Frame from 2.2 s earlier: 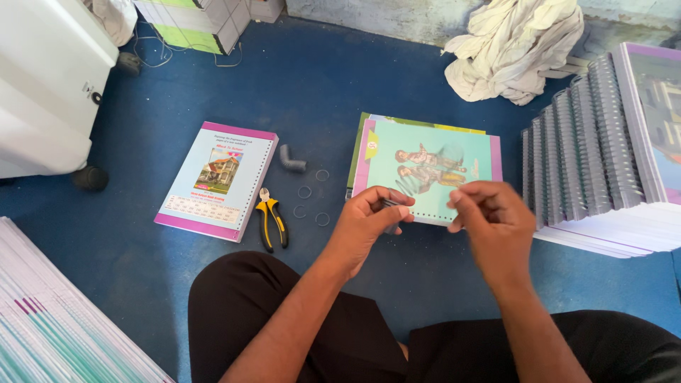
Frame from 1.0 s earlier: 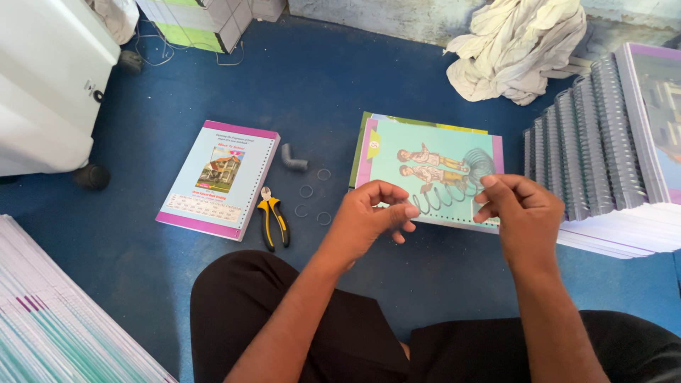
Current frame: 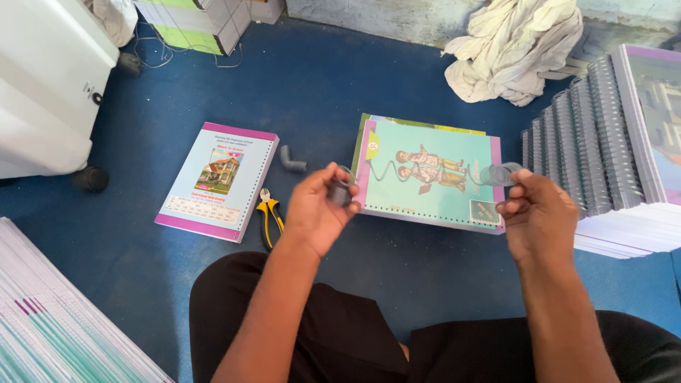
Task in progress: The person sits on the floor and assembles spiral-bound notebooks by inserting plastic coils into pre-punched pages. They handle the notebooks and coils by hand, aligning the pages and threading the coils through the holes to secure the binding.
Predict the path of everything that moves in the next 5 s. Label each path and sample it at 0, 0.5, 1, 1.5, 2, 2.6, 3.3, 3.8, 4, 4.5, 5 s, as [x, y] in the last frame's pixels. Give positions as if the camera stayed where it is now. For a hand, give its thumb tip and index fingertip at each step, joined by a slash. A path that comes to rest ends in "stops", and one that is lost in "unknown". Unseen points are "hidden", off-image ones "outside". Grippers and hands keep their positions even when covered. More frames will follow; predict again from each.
long grey plastic spiral coil: [420, 172] [412, 162] [421, 165] [446, 186] [440, 185] [430, 187] [442, 187] [446, 176] [450, 179] [430, 163] [406, 152]
left hand: [331, 164]/[339, 176] [254, 154]/[264, 157] [308, 156]/[318, 162] [418, 215]/[422, 208] [416, 217]/[418, 207] [419, 223]/[423, 208] [424, 214]/[400, 212] [396, 190]/[409, 209] [395, 196]/[407, 208] [300, 155]/[307, 157] [200, 136]/[212, 135]
right hand: [526, 175]/[520, 177] [571, 173]/[565, 176] [537, 172]/[533, 179] [466, 183]/[462, 185] [464, 190]/[463, 189] [433, 208]/[434, 195] [442, 206]/[443, 199] [438, 209]/[440, 199] [448, 208]/[450, 202] [555, 170]/[547, 176] [585, 167]/[578, 177]

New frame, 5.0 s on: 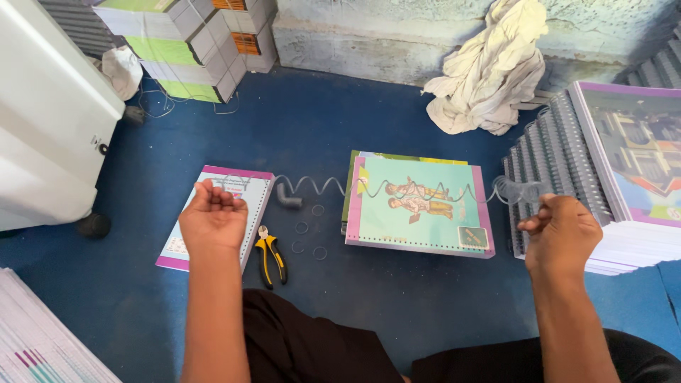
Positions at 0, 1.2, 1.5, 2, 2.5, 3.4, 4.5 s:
long grey plastic spiral coil: [388, 188] [362, 200] [394, 189] [432, 214] [401, 223] [401, 233] [380, 238]
left hand: [197, 183]/[208, 181] [132, 211]/[140, 205] [249, 179]/[251, 185] [377, 221]/[385, 234] [388, 225]/[393, 224] [404, 248]/[402, 226] [393, 249]/[379, 239]
right hand: [554, 195]/[548, 204] [565, 198]/[565, 203] [527, 194]/[524, 203] [448, 219]/[447, 219] [402, 244]/[405, 236] [411, 237]/[412, 219] [433, 227]/[428, 234]

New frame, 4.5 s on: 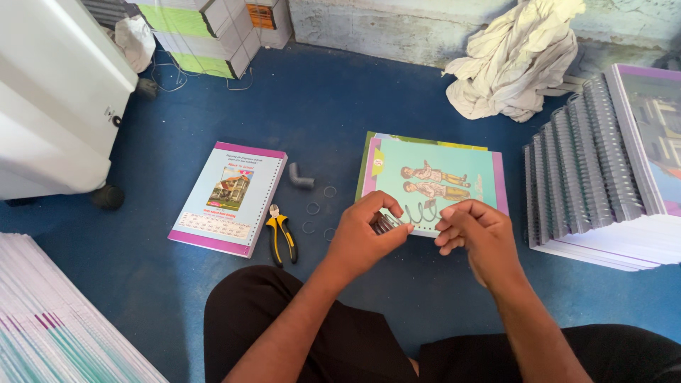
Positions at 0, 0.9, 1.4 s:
left hand: [409, 230]/[395, 219] [406, 222]/[395, 224] [415, 234]/[404, 207]
right hand: [451, 209]/[445, 217] [504, 202]/[497, 203] [438, 215]/[436, 211]

